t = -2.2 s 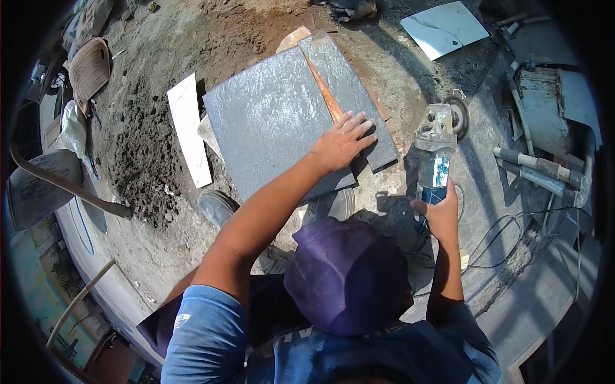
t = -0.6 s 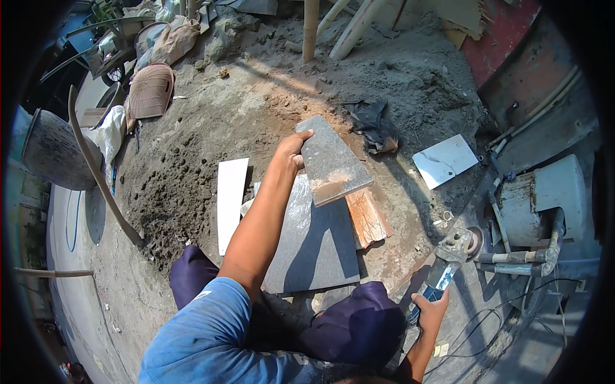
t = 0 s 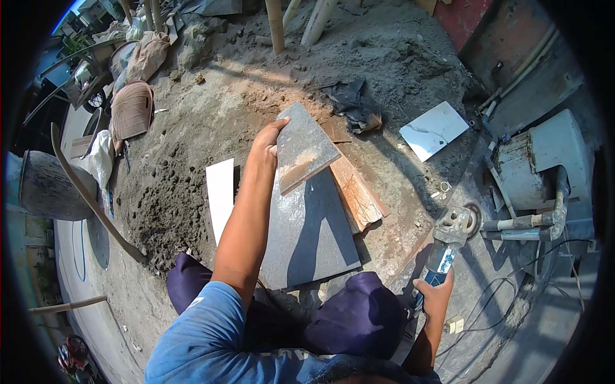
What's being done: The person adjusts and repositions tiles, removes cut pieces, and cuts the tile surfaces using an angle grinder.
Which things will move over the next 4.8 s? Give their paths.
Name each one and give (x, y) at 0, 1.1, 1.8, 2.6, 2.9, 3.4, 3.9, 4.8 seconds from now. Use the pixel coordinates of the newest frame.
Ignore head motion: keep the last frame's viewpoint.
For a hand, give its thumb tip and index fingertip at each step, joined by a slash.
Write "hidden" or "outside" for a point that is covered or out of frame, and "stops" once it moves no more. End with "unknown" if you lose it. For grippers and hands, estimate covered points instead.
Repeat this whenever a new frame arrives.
blue and silver angle grinder: (445, 249) (444, 258) (438, 249) (442, 243) (441, 200) (336, 148) (329, 144) (329, 145)
narrow gray tile strip: (304, 146) (364, 186) (376, 184) (355, 174) (338, 175) (383, 164) stops
left hand: (286, 117)/(293, 122) (344, 171)/(328, 158) (351, 206)/(340, 182) (377, 243)/(370, 206) (370, 218)/(357, 189) (350, 217)/(334, 180) (351, 216)/(335, 182) (354, 217)/(335, 187)
right hand: (416, 281)/(436, 259) (415, 290)/(433, 273) (410, 281)/(426, 262) (414, 277)/(433, 260) (420, 244)/(436, 225) (338, 181)/(353, 163) (333, 175)/(342, 159) (333, 177)/(344, 161)

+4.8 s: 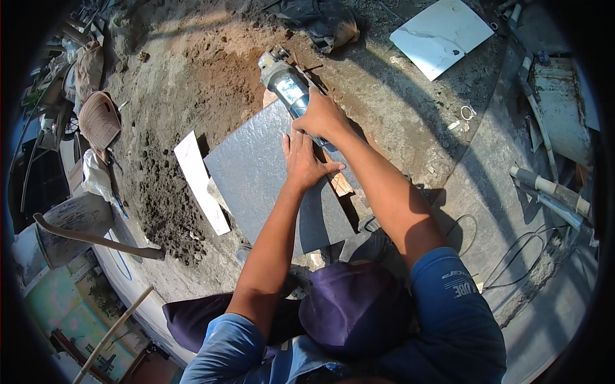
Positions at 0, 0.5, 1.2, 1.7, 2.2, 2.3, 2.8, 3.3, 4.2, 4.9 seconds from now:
blue and silver angle grinder: (286, 83) (287, 84) (288, 83) (288, 83) (292, 89) (292, 88) (296, 95) (305, 106) (328, 135) (342, 154)
left hand: (343, 168)/(313, 132) (344, 166)/(313, 126) (345, 168)/(314, 128) (343, 166)/(313, 127) (343, 168)/(315, 125) (342, 166)/(314, 126) (340, 165)/(312, 131) (332, 166)/(308, 129) (327, 163)/(302, 133) (327, 165)/(301, 122)
right hand: (301, 126)/(316, 97) (302, 126)/(316, 99) (301, 127)/(318, 98) (300, 128)/(318, 101) (305, 136)/(323, 106) (305, 134)/(322, 105) (309, 140)/(325, 114) (322, 154)/(334, 126) (339, 182)/(353, 153) (355, 202)/(368, 173)

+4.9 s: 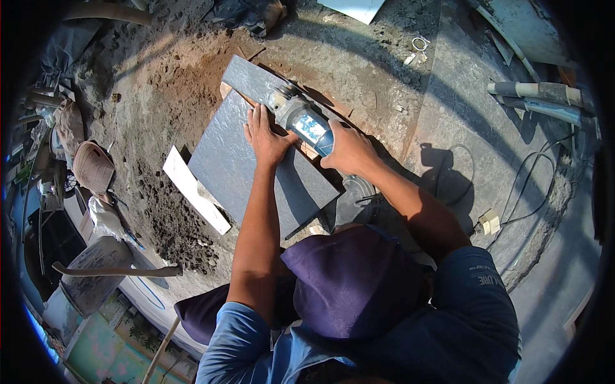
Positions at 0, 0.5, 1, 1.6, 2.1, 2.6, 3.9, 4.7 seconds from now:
blue and silver angle grinder: (302, 119) (314, 127) (322, 133) (334, 141) (340, 147) (346, 154) (399, 153) (420, 126)
narrow gray tile strip: (271, 90) (271, 90) (271, 90) (271, 90) (271, 90) (271, 90) (277, 103) (171, 119)
left hand: (298, 136)/(261, 105) (292, 139)/(261, 105) (294, 135)/(260, 104) (300, 134)/(261, 105) (304, 136)/(259, 106) (304, 136)/(259, 106) (337, 156)/(348, 114) (234, 136)/(239, 106)
right hand: (328, 161)/(334, 129) (339, 169)/(345, 136) (348, 178)/(354, 138) (357, 183)/(362, 149) (362, 190)/(369, 157) (366, 195)/(375, 163) (403, 207)/(415, 171) (412, 190)/(423, 155)

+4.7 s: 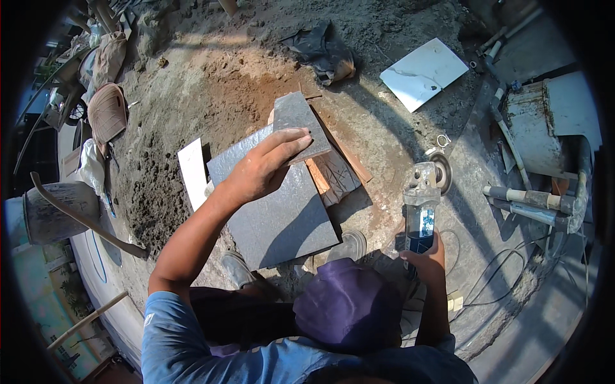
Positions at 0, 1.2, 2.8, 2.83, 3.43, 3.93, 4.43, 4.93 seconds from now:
blue and silver angle grinder: (422, 205) (414, 202) (406, 200) (404, 199) (410, 185) (351, 118) (285, 95) (284, 97)
narrow gray tile strip: (299, 125) (175, 117) (210, 278) stops
large gray square tile: (273, 204) (273, 204) (273, 204) (273, 204) (288, 163) (292, 159) stops
left hand: (288, 159)/(310, 139) (159, 128)/(153, 107) (206, 239)/(209, 251) (213, 233)/(217, 248) (255, 205)/(252, 221) (271, 178)/(261, 188) (288, 109)/(271, 102) (290, 111)/(270, 105)
right hand: (401, 254)/(416, 229) (396, 249)/(411, 224) (385, 244)/(405, 219) (383, 243)/(404, 220) (394, 229)/(407, 204) (352, 166)/(367, 136) (288, 130)/(306, 112) (291, 129)/(304, 113)

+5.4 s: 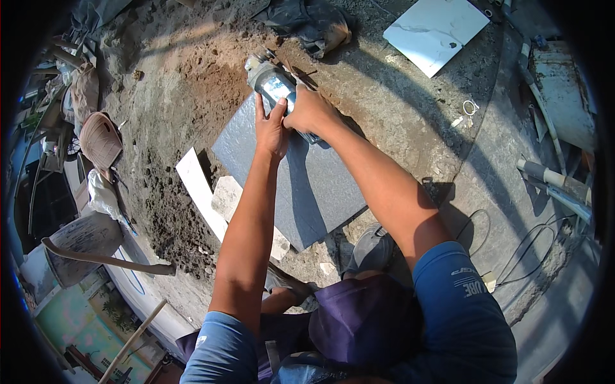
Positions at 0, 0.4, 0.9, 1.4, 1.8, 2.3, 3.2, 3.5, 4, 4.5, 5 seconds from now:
blue and silver angle grinder: (274, 84) (279, 88) (288, 98) (302, 111) (316, 124) (333, 142) (360, 173) (366, 182) (376, 195) (381, 201) (380, 201)
left hand: (284, 100)/(260, 94) (291, 106)/(267, 99) (302, 118)/(275, 110) (314, 133)/(286, 121) (329, 147)/(297, 134) (346, 167)/(312, 150) (352, 213)/(341, 189) (351, 214)/(340, 190) (348, 211)/(339, 189) stops
right hand: (290, 122)/(303, 96) (298, 130)/(310, 101) (308, 141)/(321, 112) (320, 156)/(332, 129) (334, 171)/(345, 139) (351, 190)/(363, 152) (373, 222)/(388, 182) (378, 229)/(390, 196) (388, 242)/(402, 204) (391, 248)/(405, 211) (391, 247)/(406, 212)

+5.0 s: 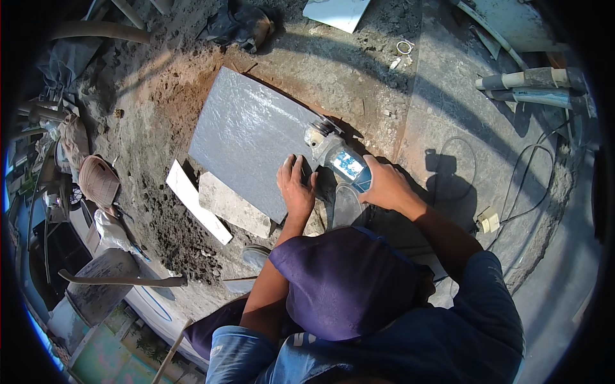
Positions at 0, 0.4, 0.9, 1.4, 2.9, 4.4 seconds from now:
blue and silver angle grinder: (338, 156) (343, 157) (351, 151) (400, 131) (403, 133) (408, 98)
large gray square tile: (256, 140) (256, 140) (256, 137) (222, 121) (254, 137) (244, 145)
left hand: (314, 174)/(300, 156) (314, 175)/(300, 156) (309, 175)/(298, 152) (222, 182)/(212, 140) (320, 157)/(316, 135) (180, 166)/(200, 179)
right hand: (362, 198)/(368, 161) (364, 199)/(370, 163) (368, 195)/(376, 156) (401, 183)/(410, 146) (402, 186)/(412, 151) (405, 158)/(414, 117)

